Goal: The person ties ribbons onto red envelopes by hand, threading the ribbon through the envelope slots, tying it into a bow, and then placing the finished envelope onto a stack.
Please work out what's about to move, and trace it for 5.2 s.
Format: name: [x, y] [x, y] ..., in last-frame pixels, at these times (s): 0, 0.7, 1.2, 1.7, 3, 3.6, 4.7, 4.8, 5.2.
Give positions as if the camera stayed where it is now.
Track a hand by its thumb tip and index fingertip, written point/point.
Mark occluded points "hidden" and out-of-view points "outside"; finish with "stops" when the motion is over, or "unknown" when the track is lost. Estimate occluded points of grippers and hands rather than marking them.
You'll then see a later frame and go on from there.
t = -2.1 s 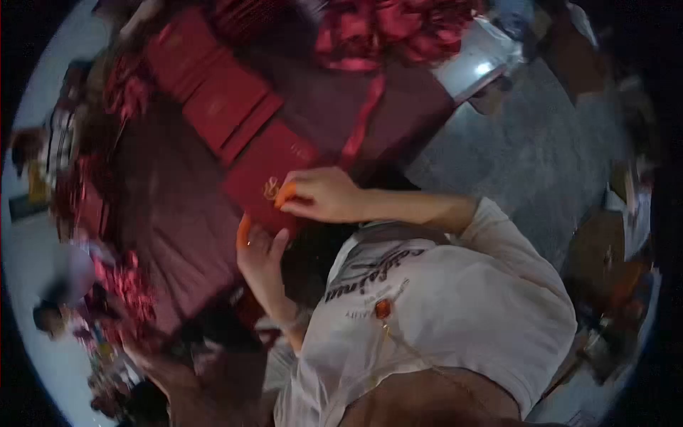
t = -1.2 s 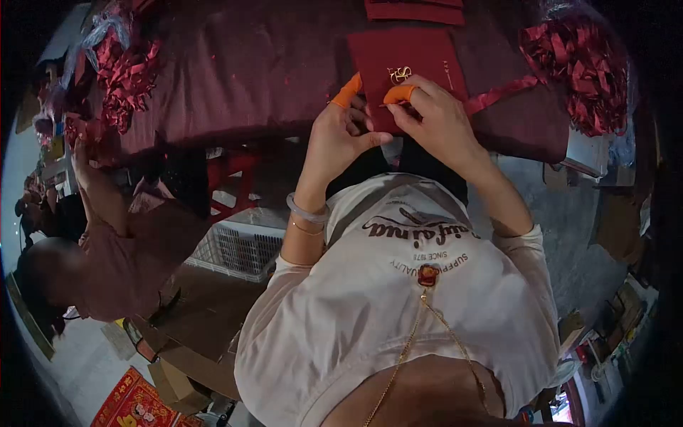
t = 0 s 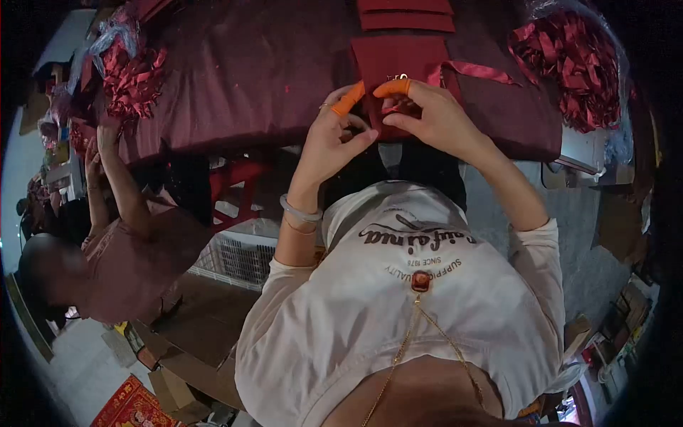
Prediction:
red envelope with gold logo: [403, 81] [415, 75] [412, 78] [412, 79] [420, 93] [424, 96] [423, 100] stops
red satin ribbon: [446, 67] [456, 66] [465, 92] [448, 91] [441, 110] [418, 115] [411, 118] [414, 117] [416, 108]
left hand: [374, 135]/[359, 88] [371, 109]/[375, 78] [331, 118]/[329, 95] [311, 123]/[300, 100] [386, 89]/[369, 72] [392, 95]/[375, 74] [391, 97]/[375, 69] [392, 97]/[377, 69] [369, 83]/[366, 65]
right hand: [388, 121]/[382, 99] [404, 116]/[404, 68] [405, 117]/[401, 72] [407, 119]/[402, 86] [463, 63]/[449, 46] [406, 68]/[404, 60] [397, 76]/[395, 61] [398, 74]/[397, 61] [434, 40]/[401, 49]

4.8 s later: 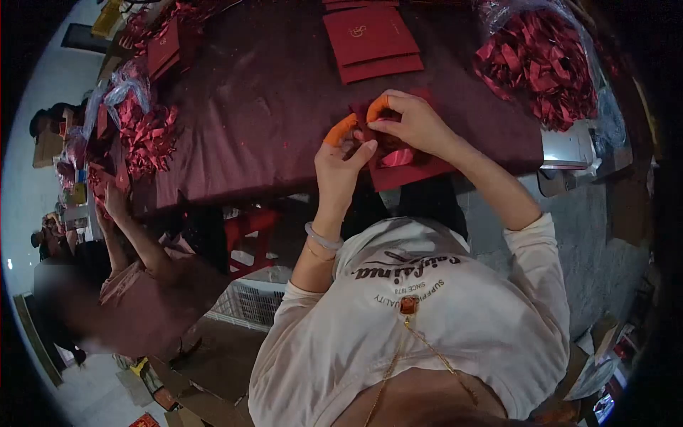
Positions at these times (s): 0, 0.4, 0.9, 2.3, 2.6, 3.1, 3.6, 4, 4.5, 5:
red envelope with gold logo: [406, 141] [403, 144] [400, 143] [398, 143] [400, 141] [397, 143] [371, 148] [381, 133] stops
red satin ribbon: [397, 157] [398, 148] [357, 144] [367, 147] [366, 146] [366, 150] [332, 185] [305, 127] stops
red satin ribbon: hidden hidden hidden hidden hidden hidden hidden [498, 93] [499, 97] [469, 81]
left hand: [373, 143]/[358, 119] [354, 132]/[349, 117] [314, 134]/[308, 134] [359, 193]/[361, 181] [329, 129]/[318, 111] [324, 142]/[308, 119] [328, 149]/[316, 129] [303, 140]/[279, 128] [337, 183]/[322, 158] [323, 168]/[306, 157]
right hand: [376, 121]/[375, 109] [401, 84]/[376, 98] [402, 86]/[376, 99] [392, 138]/[360, 109] [393, 136]/[362, 106] [390, 135]/[359, 105] [485, 91]/[489, 76] [513, 114]/[517, 111] [504, 118]/[513, 118] [450, 122]/[444, 100]

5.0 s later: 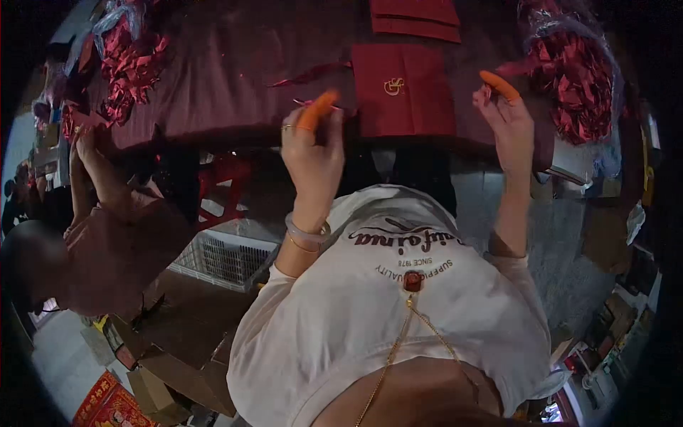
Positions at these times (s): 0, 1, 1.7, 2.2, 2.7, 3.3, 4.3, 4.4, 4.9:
red envelope with gold logo: [402, 90] [415, 82] [413, 82] [408, 81] [407, 80] [406, 76] [410, 77] [406, 76] [417, 81]
red satin ribbon: [514, 69] [456, 70] [456, 69] [457, 69] [463, 74] [469, 81] [469, 93] [468, 94] [476, 93]
left hand: [339, 114]/[322, 97] [386, 125]/[367, 94] [386, 119]/[368, 94] [387, 117]/[373, 96] [385, 119]/[371, 94] [383, 117]/[369, 96] [382, 115]/[370, 95] [381, 115]/[369, 95] [374, 106]/[376, 91]
right hand: [484, 100]/[483, 78] [393, 111]/[395, 97] [399, 114]/[402, 103] [400, 109]/[402, 99] [398, 111]/[399, 101] [394, 101]/[395, 89] [387, 107]/[391, 94] [385, 106]/[390, 93] [401, 96]/[397, 85]

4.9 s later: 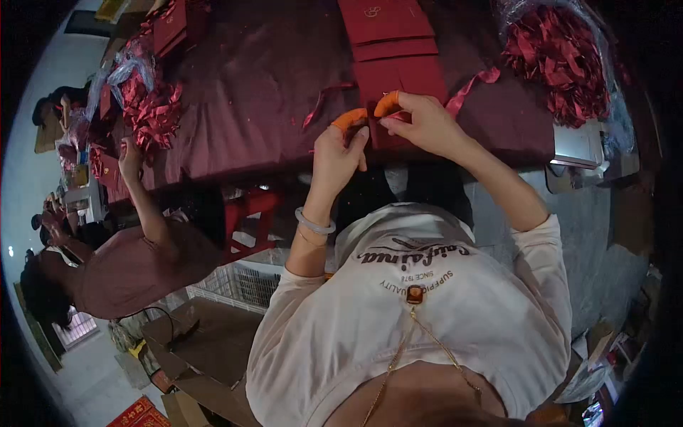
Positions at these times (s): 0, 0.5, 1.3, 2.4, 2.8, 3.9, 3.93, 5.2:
red envelope with gold logo: [402, 100] [397, 105] [397, 103] [404, 120] [405, 119] [400, 124] stops
red satin ribbon: [457, 100] [456, 96] [386, 123] [410, 138] [406, 141] [399, 145] [399, 146] [377, 129]
left hand: [364, 133]/[364, 119] [367, 134]/[361, 122] [338, 151]/[325, 129] [370, 117]/[362, 100] [380, 114]/[368, 96] [371, 118]/[359, 97] [370, 118]/[359, 97] [294, 118]/[276, 102]
right hand: [387, 119]/[382, 109] [398, 130]/[385, 106] [411, 130]/[398, 103] [411, 83]/[400, 75] [389, 96]/[388, 87] [382, 103]/[375, 96] [383, 103]/[375, 95] [391, 97]/[370, 85]

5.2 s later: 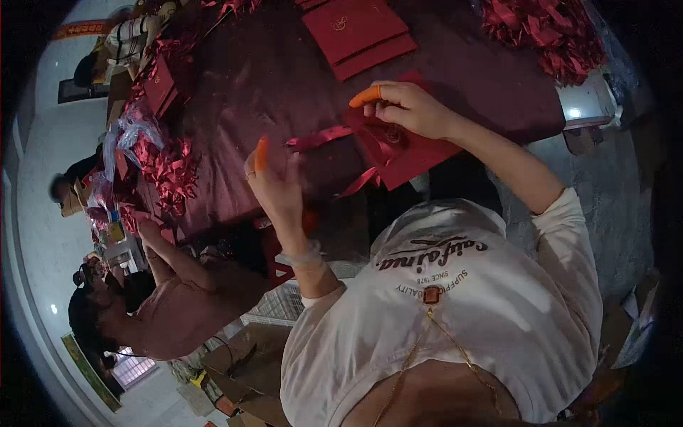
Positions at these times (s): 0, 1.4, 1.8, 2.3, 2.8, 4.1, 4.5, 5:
red envelope with gold logo: [401, 135] [362, 21] outside outside stops
red satin ribbon: [312, 142] [262, 89] hidden hidden hidden hidden hidden hidden
red satin ribbon: [376, 146] [284, 40] hidden hidden hidden hidden hidden hidden
red envelope with gold logo: [354, 28] [354, 28] [354, 28] [370, 51] [388, 82] [389, 89] [389, 97] [389, 97]
red satin ribbon: hidden hidden hidden hidden hidden [453, 61] [444, 71] [444, 64]
left hand: [295, 154]/[274, 144] [330, 161]/[321, 153] [351, 89]/[322, 73] [388, 102]/[341, 73] [388, 125]/[339, 106] [387, 135]/[343, 121] [365, 147]/[320, 135] [381, 133]/[334, 122]
right hand: [380, 111]/[357, 103] [403, 15]/outside outside [400, 72]/[413, 36] [515, 68]/[523, 57] [500, 111]/[492, 97] [516, 136]/[494, 132] [481, 121]/[474, 110]

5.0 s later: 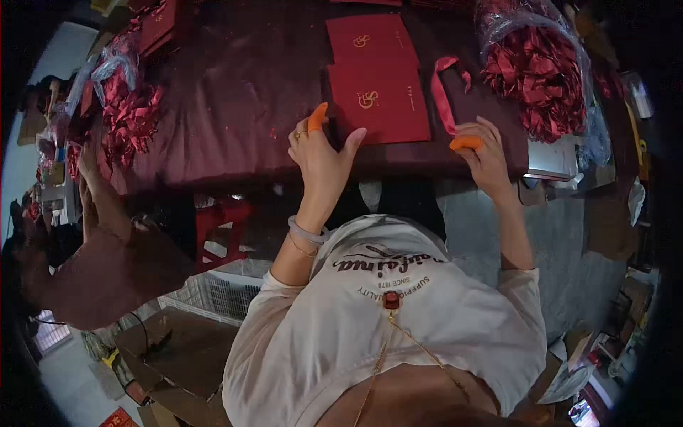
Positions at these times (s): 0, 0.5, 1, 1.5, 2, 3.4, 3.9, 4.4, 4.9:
red envelope with gold logo: [380, 102] [378, 100] [379, 103] [393, 125] [373, 118] [363, 105] [380, 107] [381, 110] [379, 114]
red satin ribbon: [440, 91] [452, 83] [450, 82] [430, 100] [417, 88] [423, 90] [433, 95] [432, 101] [359, 134]
left hand: [363, 132]/[321, 109] [372, 126]/[338, 95] [365, 137]/[331, 103] [358, 144]/[346, 131] [354, 149]/[337, 126] [344, 146]/[332, 125] [343, 143]/[343, 124] [335, 136]/[336, 127] [278, 151]/[274, 145]
right hand: [456, 148]/[453, 137] [413, 126]/[416, 118] [413, 130]/[416, 119] [376, 136]/[378, 126] [359, 136]/[357, 127] [344, 137]/[346, 124] [362, 133]/[361, 125] [372, 140]/[360, 120] [367, 144]/[363, 116]

